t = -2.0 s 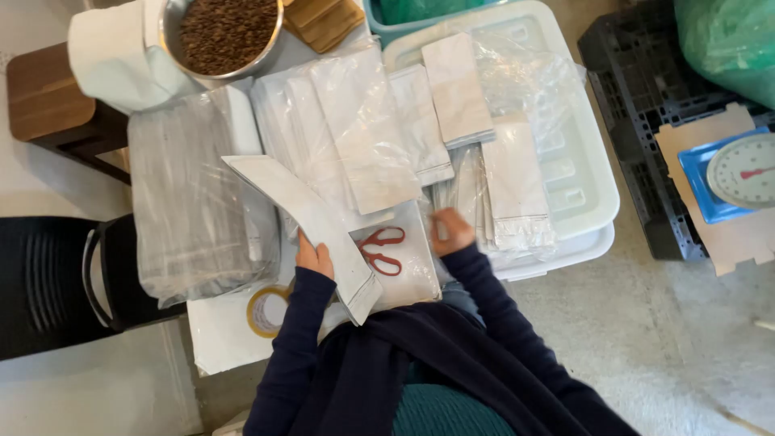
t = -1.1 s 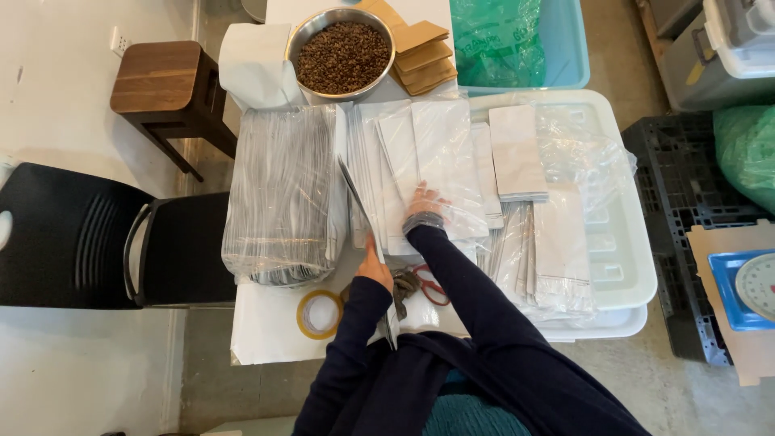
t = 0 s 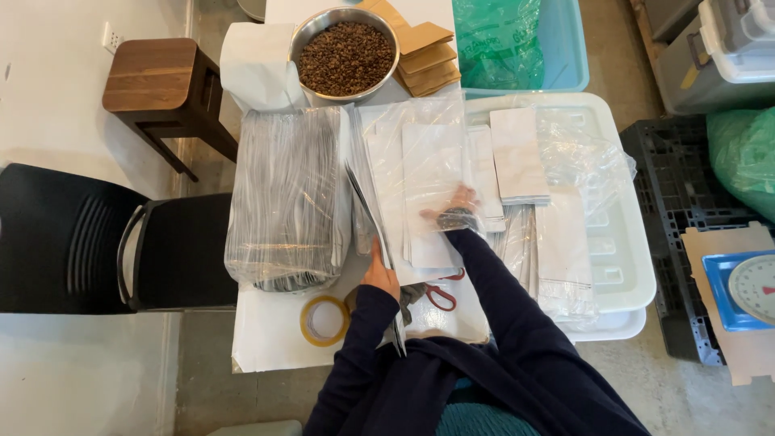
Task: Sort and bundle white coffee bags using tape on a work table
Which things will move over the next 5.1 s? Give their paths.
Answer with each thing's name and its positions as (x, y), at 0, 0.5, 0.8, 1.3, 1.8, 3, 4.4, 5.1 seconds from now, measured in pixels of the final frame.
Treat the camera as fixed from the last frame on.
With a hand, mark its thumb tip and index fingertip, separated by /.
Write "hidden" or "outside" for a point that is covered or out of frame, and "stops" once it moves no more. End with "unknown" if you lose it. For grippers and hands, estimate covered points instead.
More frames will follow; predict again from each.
stack of white coffee bags: (380, 248) (379, 242) (376, 240) (375, 237) (367, 227) (370, 227) (410, 240) (410, 239)
stack of white coffee bags: (430, 194) (428, 195) (399, 201) (399, 202) (416, 198) (561, 296) (420, 233) (421, 232)
left hand: (385, 270)/(375, 237) (386, 268)/(376, 233) (383, 267)/(372, 232) (380, 265)/(370, 231) (366, 256)/(355, 223) (375, 255)/(360, 225) (439, 256)/(403, 221) (438, 260)/(404, 223)
right hand: (420, 210)/(465, 182) (421, 214)/(462, 199) (409, 216)/(428, 190) (397, 197)/(426, 180) (427, 197)/(427, 204) (573, 294)/(564, 282) (435, 275)/(432, 243) (439, 285)/(438, 248)

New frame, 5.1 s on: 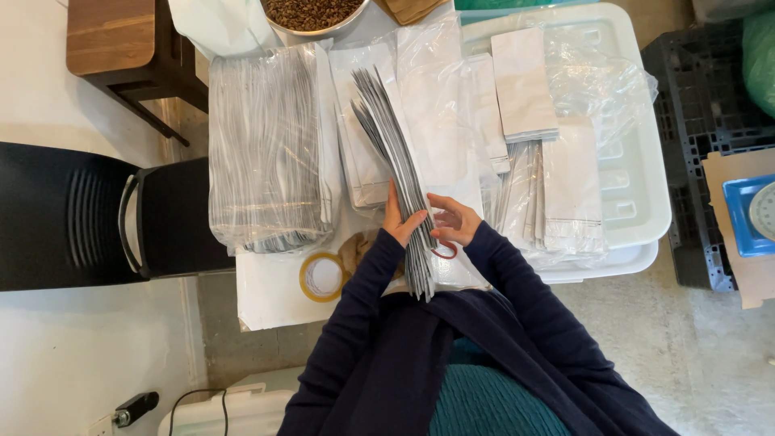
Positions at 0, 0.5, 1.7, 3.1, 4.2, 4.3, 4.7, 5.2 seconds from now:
stack of white coffee bags: (409, 179) (410, 177) (421, 166) stops
right hand: (432, 234)/(429, 194) (442, 224)/(445, 182) (455, 212)/(441, 188) (437, 226)/(434, 202) (423, 241)/(424, 215) (424, 239)/(424, 216) (438, 228)/(429, 219) (435, 226)/(428, 212)

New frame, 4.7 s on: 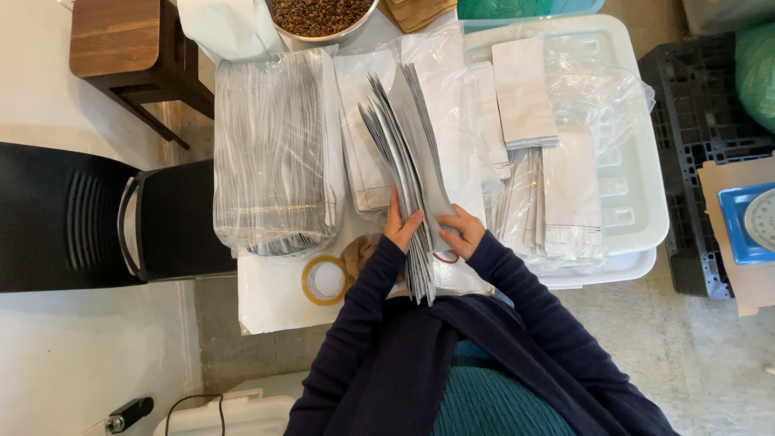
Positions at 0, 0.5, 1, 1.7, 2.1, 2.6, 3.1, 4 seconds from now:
right hand: (440, 232)/(432, 222) (438, 230)/(431, 215) (433, 237)/(426, 221) (438, 238)/(429, 204) (420, 242)/(429, 219) (435, 235)/(425, 228) (438, 234)/(433, 233) (425, 177)/(428, 162)

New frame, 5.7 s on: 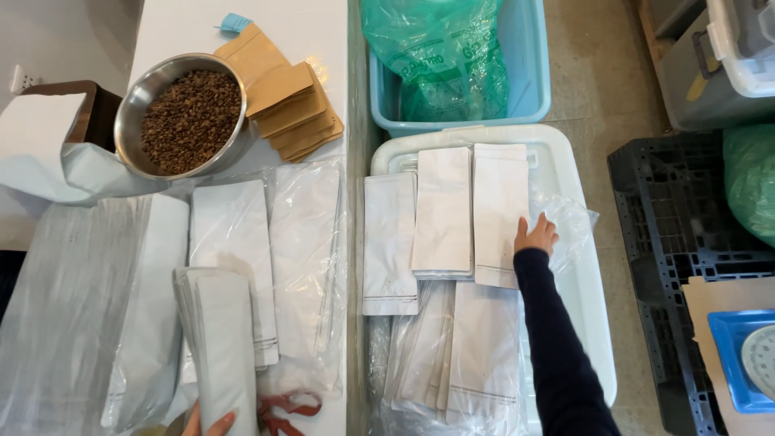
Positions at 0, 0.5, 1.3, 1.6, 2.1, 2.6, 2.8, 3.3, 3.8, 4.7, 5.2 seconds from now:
stack of white coffee bags: (222, 354) (242, 373) (193, 411) (202, 420) (207, 430) outside (197, 435) (195, 435) (196, 434) (204, 429) (209, 428)
left hand: (240, 415)/(203, 383) (248, 393)/(229, 360) outside/(211, 391) outside/(202, 403) outside/(212, 400) outside/(196, 412) outside/(206, 409) outside/(203, 411) outside/(203, 413) outside/(205, 411) outside/(215, 402)
right hand: (524, 218)/(543, 214) (426, 417)/(420, 408) outside/(223, 425) outside/(252, 419) outside outside outside outside outside outside outside

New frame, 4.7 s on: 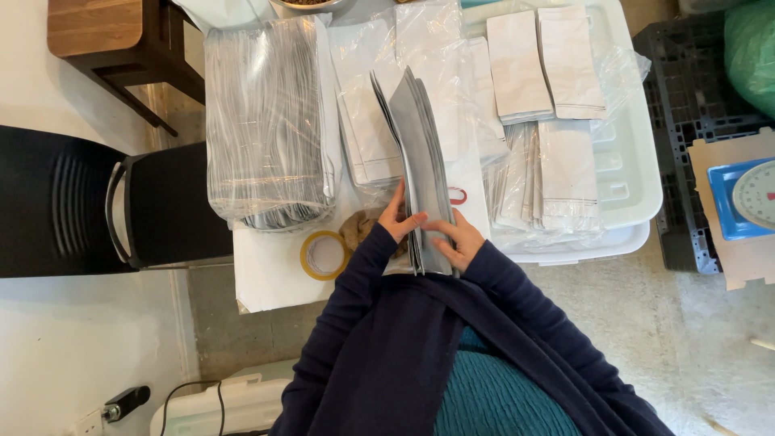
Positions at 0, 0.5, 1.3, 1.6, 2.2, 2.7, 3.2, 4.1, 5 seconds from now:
stack of white coffee bags: (423, 174) (425, 175) (423, 173) (421, 172) (425, 170) (390, 191) (374, 177) (369, 171) (377, 181)
single white coffee bag: hidden hidden hidden hidden hidden (431, 84) (431, 84) (433, 79) (435, 100)
left hand: (434, 210)/(408, 174) (431, 210)/(406, 176) (432, 207)/(409, 174) (430, 210)/(407, 176) (419, 200)/(410, 173) (389, 206)/(371, 187) (370, 196)/(358, 179) (365, 194)/(350, 173) (369, 200)/(356, 180)
right hand: (434, 240)/(422, 226) (433, 263)/(423, 213) (416, 254)/(420, 219) (415, 271)/(415, 217) (415, 252)/(427, 205) (440, 215)/(439, 211) (442, 157)/(442, 155) (442, 151)/(439, 146) (453, 172)/(439, 165)

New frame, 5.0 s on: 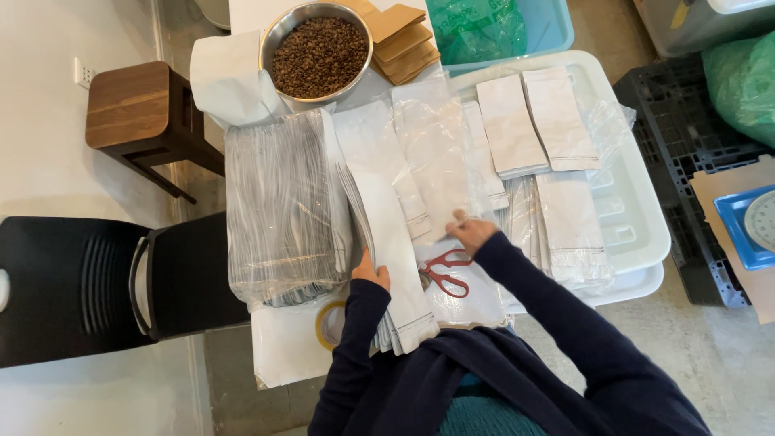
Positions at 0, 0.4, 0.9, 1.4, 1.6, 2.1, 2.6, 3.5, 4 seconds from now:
stack of white coffee bags: (387, 254) (393, 253) (399, 230) (449, 308) (534, 296) (715, 211) (620, 161) (630, 152) (630, 152)
single white coffee bag: (436, 170) (466, 232) (432, 246) hidden hidden hidden hidden hidden hidden
left hand: (381, 265)/(367, 246) (387, 264)/(368, 236) (398, 251)/(382, 225) (430, 297)/(396, 252) (488, 332)/(451, 279) (639, 293)/(609, 251) (536, 286)/(524, 270) (413, 226)/(409, 226) (386, 238)/(368, 233)
right hand: (459, 233)/(446, 227) (491, 274)/(512, 258) (431, 327)/(405, 300) (458, 314)/(460, 283) (529, 324)/(506, 300) (707, 219)/(705, 202) (623, 162)/(635, 157) (499, 262)/(488, 259) (429, 193)/(464, 175)

